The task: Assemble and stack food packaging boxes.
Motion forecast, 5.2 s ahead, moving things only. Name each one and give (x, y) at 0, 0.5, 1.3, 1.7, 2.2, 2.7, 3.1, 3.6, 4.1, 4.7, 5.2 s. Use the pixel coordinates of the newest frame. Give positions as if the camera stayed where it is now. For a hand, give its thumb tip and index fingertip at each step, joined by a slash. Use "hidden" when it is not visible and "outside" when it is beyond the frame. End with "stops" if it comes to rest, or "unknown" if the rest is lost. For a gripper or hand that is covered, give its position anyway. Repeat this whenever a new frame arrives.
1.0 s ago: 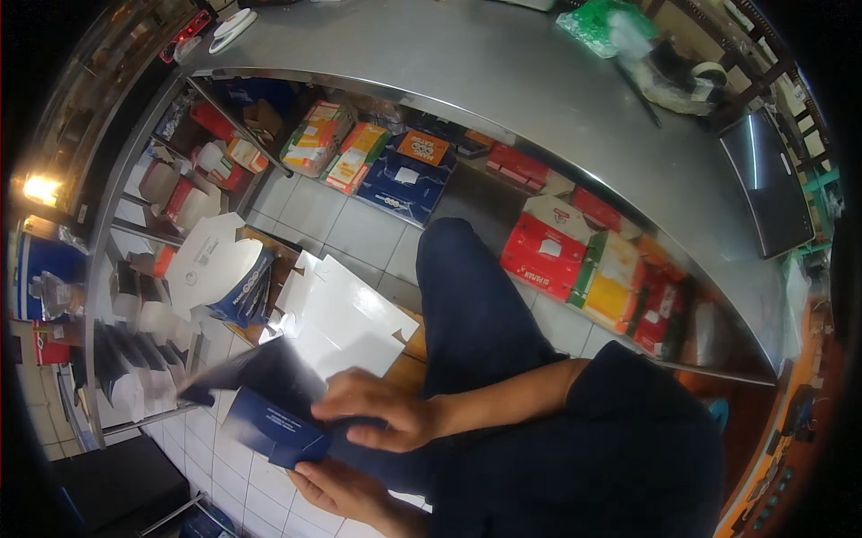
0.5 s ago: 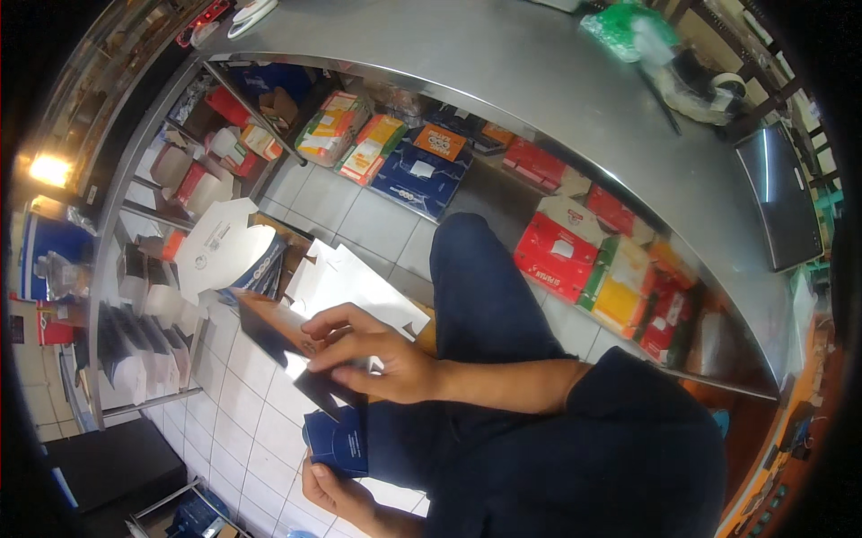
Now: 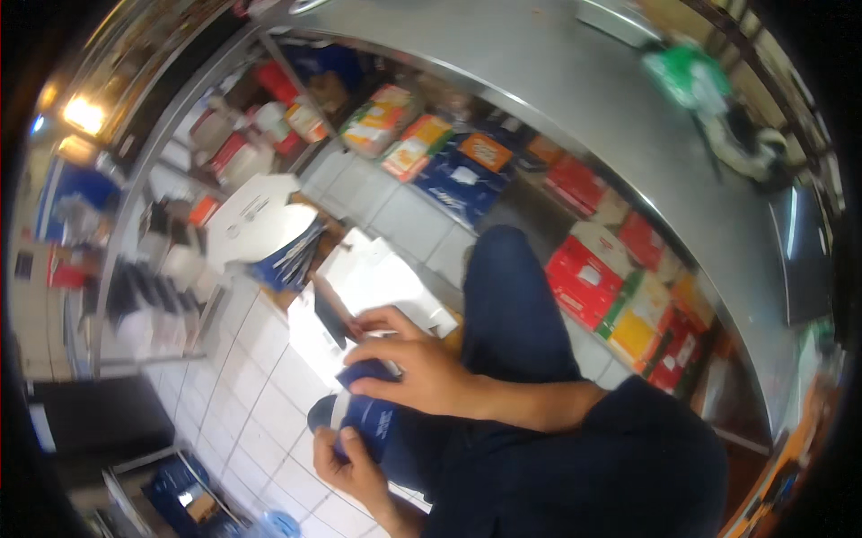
blue and white cardboard food box: (350, 374) (361, 331) (256, 226) stops
blue and white cardboard food box: (374, 286) (374, 286) (374, 286) (374, 286) (350, 314) (323, 347) (354, 464) (328, 483) (388, 386) (353, 409) (348, 349)
left hand: (341, 424)/(350, 448) (388, 399)/(350, 369) (286, 248)/(272, 232) (390, 307)/(375, 272) (402, 361)/(398, 341) (389, 353)/(383, 342) (417, 394)/(426, 380) (399, 432)/(356, 384) (395, 413)/(397, 399) (421, 418)/(391, 385) (424, 413)/(382, 374)
right hand: (365, 391)/(357, 368) (422, 357)/(386, 291) (418, 271)/(414, 255) (418, 270)/(414, 255) (422, 264)/(414, 255) (419, 315)/(404, 278) (441, 346)/(447, 315) (414, 422)/(388, 399) (431, 367)/(416, 350) (414, 393)/(410, 381) (444, 307)/(426, 288)

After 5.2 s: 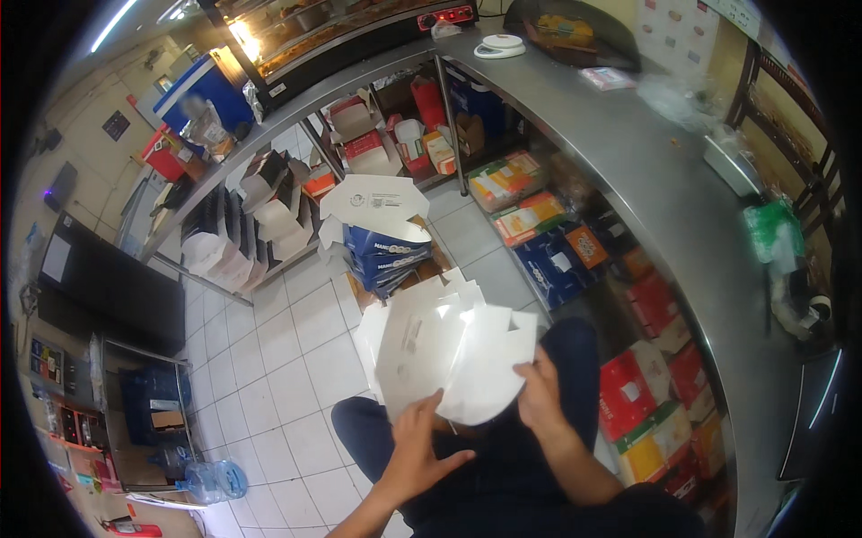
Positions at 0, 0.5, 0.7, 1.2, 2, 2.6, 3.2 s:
blue and white cardboard food box: (451, 360) (403, 403) (398, 405) (411, 351) (467, 367) (443, 289) (402, 206)
left hand: (461, 442)/(445, 396) (397, 393)/(409, 382) (390, 397)/(413, 390) (430, 417)/(437, 407) (423, 408)/(421, 418) (360, 334)/(360, 321) (352, 285)/(372, 279)
right hand: (516, 364)/(506, 343) (470, 404)/(462, 378) (456, 439)/(443, 411) (477, 418)/(472, 377) (487, 363)/(490, 342) (486, 328)/(498, 284) (410, 244)/(421, 227)

